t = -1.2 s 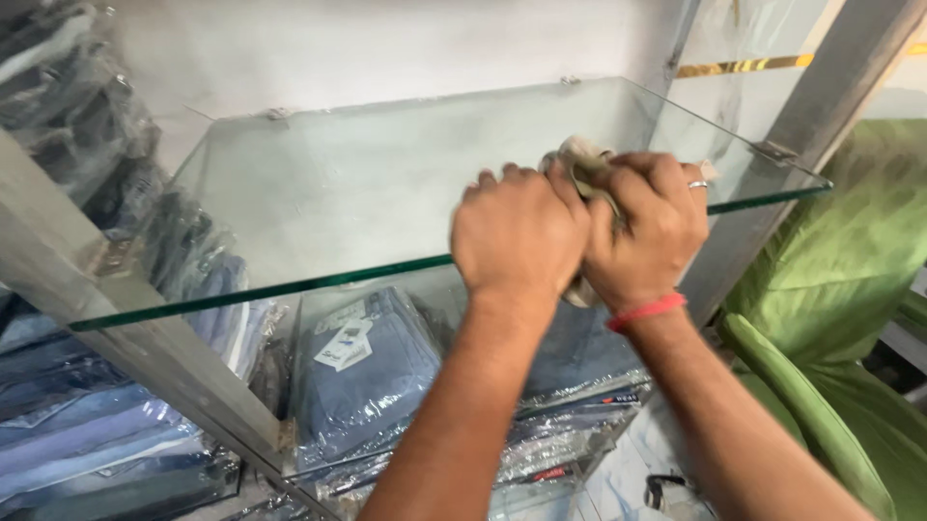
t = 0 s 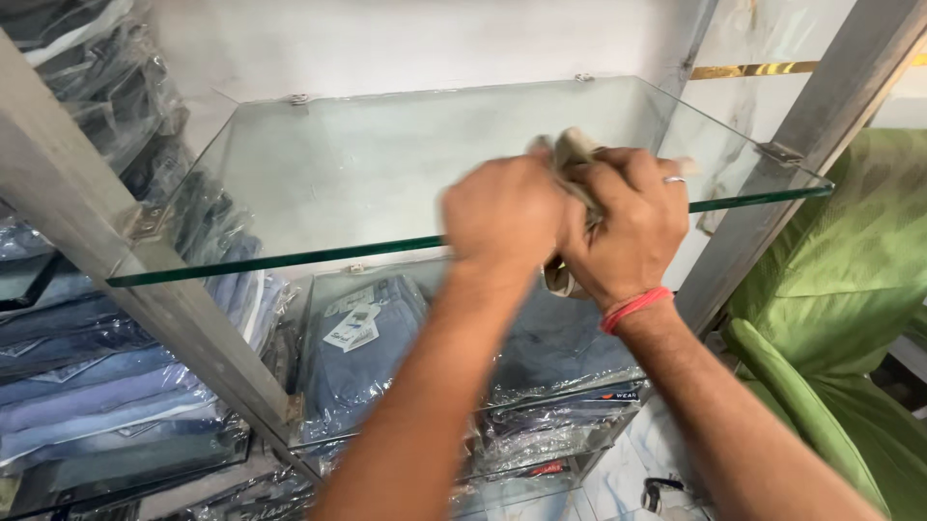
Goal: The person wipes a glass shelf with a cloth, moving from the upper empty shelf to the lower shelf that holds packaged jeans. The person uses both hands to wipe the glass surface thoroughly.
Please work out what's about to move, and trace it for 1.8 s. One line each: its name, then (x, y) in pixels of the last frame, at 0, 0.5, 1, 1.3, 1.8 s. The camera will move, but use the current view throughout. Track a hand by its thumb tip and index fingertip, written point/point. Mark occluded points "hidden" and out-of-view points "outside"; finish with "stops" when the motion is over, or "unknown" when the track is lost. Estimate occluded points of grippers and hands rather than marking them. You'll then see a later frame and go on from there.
beige cleaning cloth: (585, 174) (524, 178) (572, 176) (358, 215) (254, 201)
left hand: (548, 154)/(542, 183) (487, 172)/(477, 187) (356, 178)/(349, 210) (263, 173)/(264, 222) (144, 153)/(223, 178)
right hand: (587, 192)/(590, 176) (546, 195)/(544, 180) (565, 199)/(552, 159) (366, 244)/(368, 217) (243, 242)/(239, 223)

